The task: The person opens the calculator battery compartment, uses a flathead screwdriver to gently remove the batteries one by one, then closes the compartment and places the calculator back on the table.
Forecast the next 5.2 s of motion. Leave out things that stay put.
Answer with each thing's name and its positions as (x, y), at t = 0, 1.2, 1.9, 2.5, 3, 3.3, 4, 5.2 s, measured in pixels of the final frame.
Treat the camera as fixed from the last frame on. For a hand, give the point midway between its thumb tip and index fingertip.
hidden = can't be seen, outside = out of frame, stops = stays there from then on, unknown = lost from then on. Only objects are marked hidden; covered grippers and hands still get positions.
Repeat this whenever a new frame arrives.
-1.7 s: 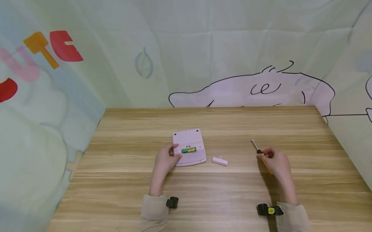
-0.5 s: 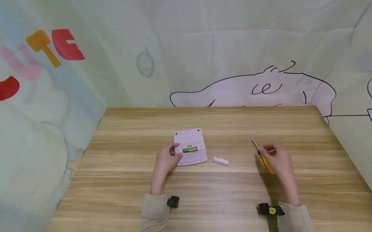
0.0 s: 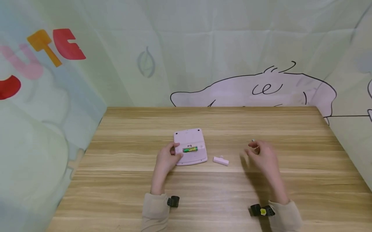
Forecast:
right hand: (240, 146) (215, 150) (202, 149) (193, 151) (188, 150) (186, 149) (186, 149) (190, 148)

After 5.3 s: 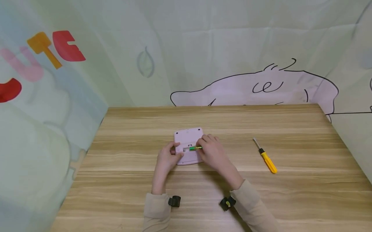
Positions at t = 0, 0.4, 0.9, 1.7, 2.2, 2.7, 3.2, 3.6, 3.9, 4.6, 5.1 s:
green and gold battery: (196, 148) (200, 148) (209, 145) (223, 143) (229, 144) stops
right hand: (191, 148) (195, 147) (203, 145) (218, 143) (223, 145) (225, 145) (225, 145) (224, 145) (224, 144) (222, 145) (218, 150)

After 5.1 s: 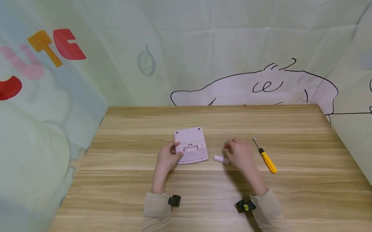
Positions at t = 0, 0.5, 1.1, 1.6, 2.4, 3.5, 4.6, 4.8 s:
pink battery cover: (221, 159) (221, 159) (218, 158) (219, 158) (215, 155) (199, 151) (189, 148) (188, 148)
right hand: (217, 149) (215, 153) (214, 154) (215, 153) (211, 150) (195, 145) (187, 143) (187, 142)

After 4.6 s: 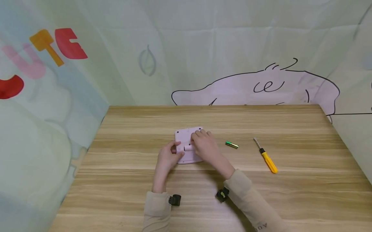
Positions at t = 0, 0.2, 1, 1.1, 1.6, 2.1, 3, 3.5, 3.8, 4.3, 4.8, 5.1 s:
pink calculator: (188, 142) (188, 142) (188, 142) (188, 142) (188, 142) (188, 142) (188, 142) (188, 142) (188, 142) (192, 146) (195, 149) (195, 151)
right hand: (187, 142) (187, 142) (185, 142) (185, 142) (184, 143) (186, 146) (195, 145) stops

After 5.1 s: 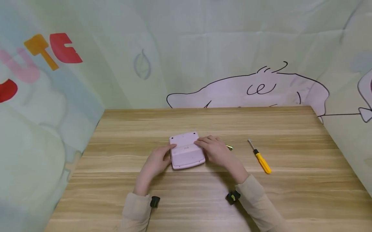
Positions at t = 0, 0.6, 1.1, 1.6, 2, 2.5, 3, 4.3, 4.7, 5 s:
left hand: (168, 150) (165, 149) (164, 147) (162, 146) (162, 145) (163, 144) (162, 142) (162, 145) stops

